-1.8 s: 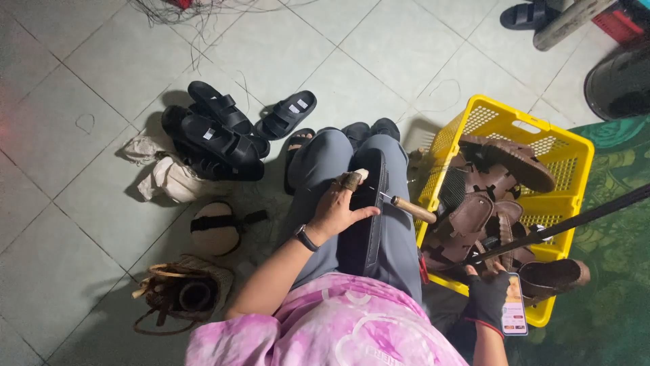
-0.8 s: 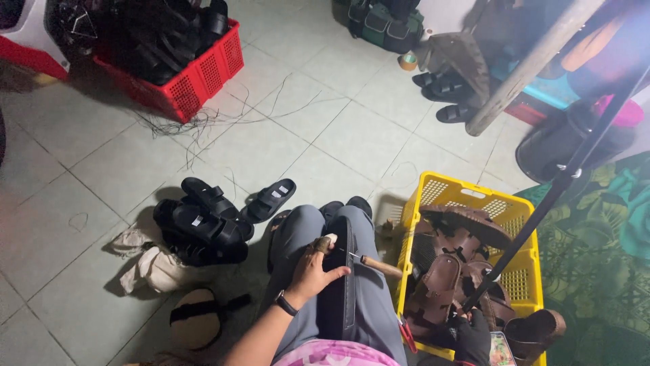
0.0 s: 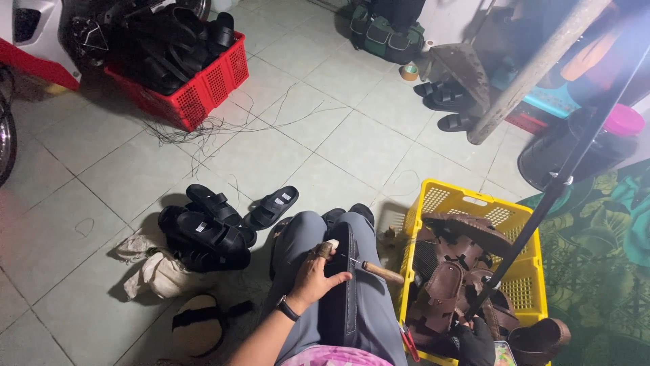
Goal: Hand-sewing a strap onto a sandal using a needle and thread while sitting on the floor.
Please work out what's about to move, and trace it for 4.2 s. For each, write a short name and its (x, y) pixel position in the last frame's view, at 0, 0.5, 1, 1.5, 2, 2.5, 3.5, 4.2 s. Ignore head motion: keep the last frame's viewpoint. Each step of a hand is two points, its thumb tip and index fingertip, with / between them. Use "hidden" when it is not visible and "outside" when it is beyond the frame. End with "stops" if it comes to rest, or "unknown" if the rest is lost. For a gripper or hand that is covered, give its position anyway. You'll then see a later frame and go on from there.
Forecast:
wooden-handled sewing awl: (379, 270) (379, 270) (379, 270) (379, 270) (379, 270) (379, 270) (379, 270) (365, 267)
left hand: (351, 276)/(336, 247) (352, 276)/(337, 247) (351, 276)/(336, 247) (352, 275)/(337, 247) (352, 275)/(336, 247) (352, 275)/(337, 250) (353, 276)/(337, 248) (331, 273)/(334, 269)
right hand: (460, 320)/(462, 320) (461, 319)/(463, 319) (460, 320)/(464, 319) (460, 320)/(463, 326) (458, 317)/(462, 319) (459, 318)/(461, 321) (421, 337)/(429, 338) (359, 272)/(356, 257)

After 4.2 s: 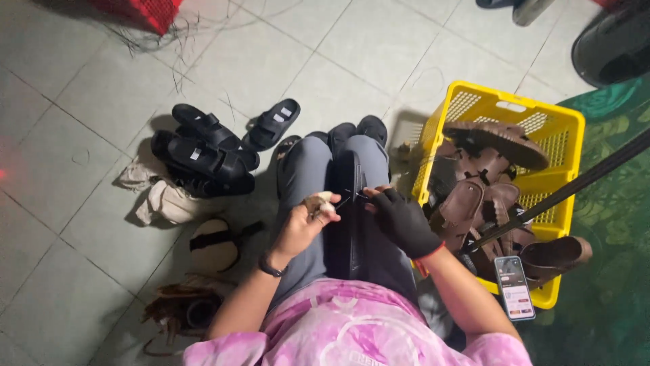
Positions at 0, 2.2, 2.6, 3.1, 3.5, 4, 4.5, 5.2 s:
wooden-handled sewing awl: (374, 199) (396, 179) (381, 215) (380, 198) (372, 198) (371, 201) (385, 204) (360, 203)
left hand: (334, 212)/(338, 207) (340, 213)/(322, 221) (329, 139)/(347, 151) (306, 143)/(297, 133) (355, 214)/(338, 168) (357, 221)/(343, 171) (373, 219)/(352, 175) (331, 203)/(336, 195)
right hand: (367, 207)/(364, 191) (396, 185)/(389, 158) (367, 217)/(365, 210) (379, 210)/(371, 191) (375, 206)/(360, 187) (384, 212)/(368, 192) (377, 215)/(376, 199) (356, 209)/(352, 194)

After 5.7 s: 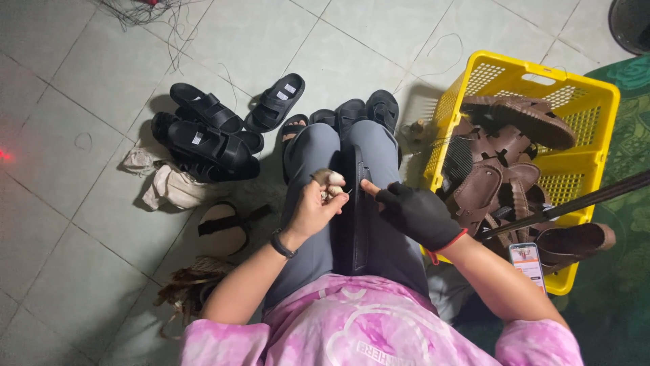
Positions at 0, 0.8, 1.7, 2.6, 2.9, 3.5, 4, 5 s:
left hand: (349, 197)/(340, 180) (360, 211)/(354, 212) (331, 141)/(344, 156) (362, 212)/(342, 169) (361, 212)/(344, 171) (358, 212)/(347, 169) (361, 210)/(352, 166) (365, 212)/(354, 169)
right hand: (378, 211)/(377, 200) (381, 216)/(373, 204) (375, 213)/(369, 206) (378, 202)/(371, 188) (379, 202)/(376, 196) (394, 210)/(371, 187) (388, 207)/(375, 189) (385, 207)/(370, 187)

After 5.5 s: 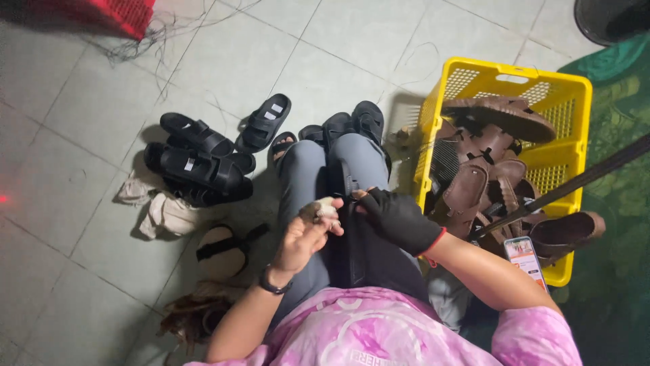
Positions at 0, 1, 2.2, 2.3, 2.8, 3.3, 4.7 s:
wooden-handled sewing awl: (363, 201) (371, 224) (385, 192) (369, 201) (364, 200) (362, 202) (368, 208)
left hand: (331, 217)/(338, 213) (323, 223)/(325, 221) (339, 213)/(326, 214) (334, 207)/(334, 213) (298, 109)/(318, 122) (351, 224)/(339, 153) (347, 222)/(339, 158)
right hand: (361, 210)/(356, 193) (380, 238)/(366, 219) (375, 200)/(380, 167) (363, 218)/(361, 186) (350, 203)/(346, 199) (348, 209)/(352, 179) (372, 215)/(359, 198)

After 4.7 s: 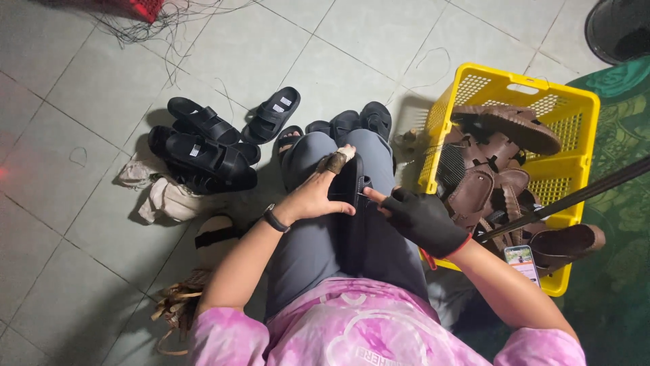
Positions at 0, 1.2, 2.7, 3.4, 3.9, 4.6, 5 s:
wooden-handled sewing awl: (379, 202) (373, 195) (390, 216) (383, 202) (385, 205) (382, 203) (442, 174)
left hand: (355, 216)/(352, 151) (360, 212)/(354, 152) (341, 204)/(337, 201) (363, 207)/(355, 207) (363, 207)/(355, 207) (361, 206)/(354, 210) (360, 213)/(354, 209)
right hand: (382, 210)/(370, 192) (380, 210)/(366, 189) (395, 224)/(380, 194) (384, 212)/(385, 206) (384, 213)/(386, 207) (383, 210)/(383, 205) (440, 172)/(443, 160)

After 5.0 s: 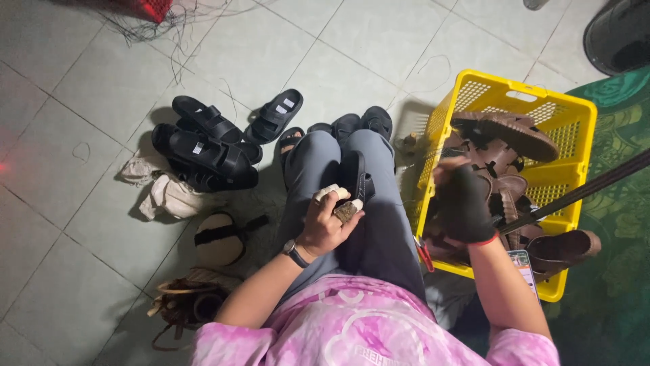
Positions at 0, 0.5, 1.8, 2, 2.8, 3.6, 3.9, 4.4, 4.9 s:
wooden-handled sewing awl: (445, 173) (413, 209) (378, 201) (390, 205) (388, 194) (381, 192) (381, 191) (376, 187) (404, 195)
left hand: (364, 209)/(358, 205) (363, 207)/(357, 205) (342, 185)/(343, 186) (329, 145)/(352, 148) (366, 208)/(360, 146) (367, 208)/(358, 147) (365, 208)/(360, 146) (369, 200)/(363, 148) (377, 199)/(368, 147)
right hand: (443, 171)/(446, 159) (409, 207)/(406, 203) (377, 213)/(376, 190) (377, 207)/(376, 200) (390, 205)/(377, 175) (385, 204)/(384, 197) (386, 205)/(379, 191) (378, 197)/(371, 178) (412, 216)/(429, 186)

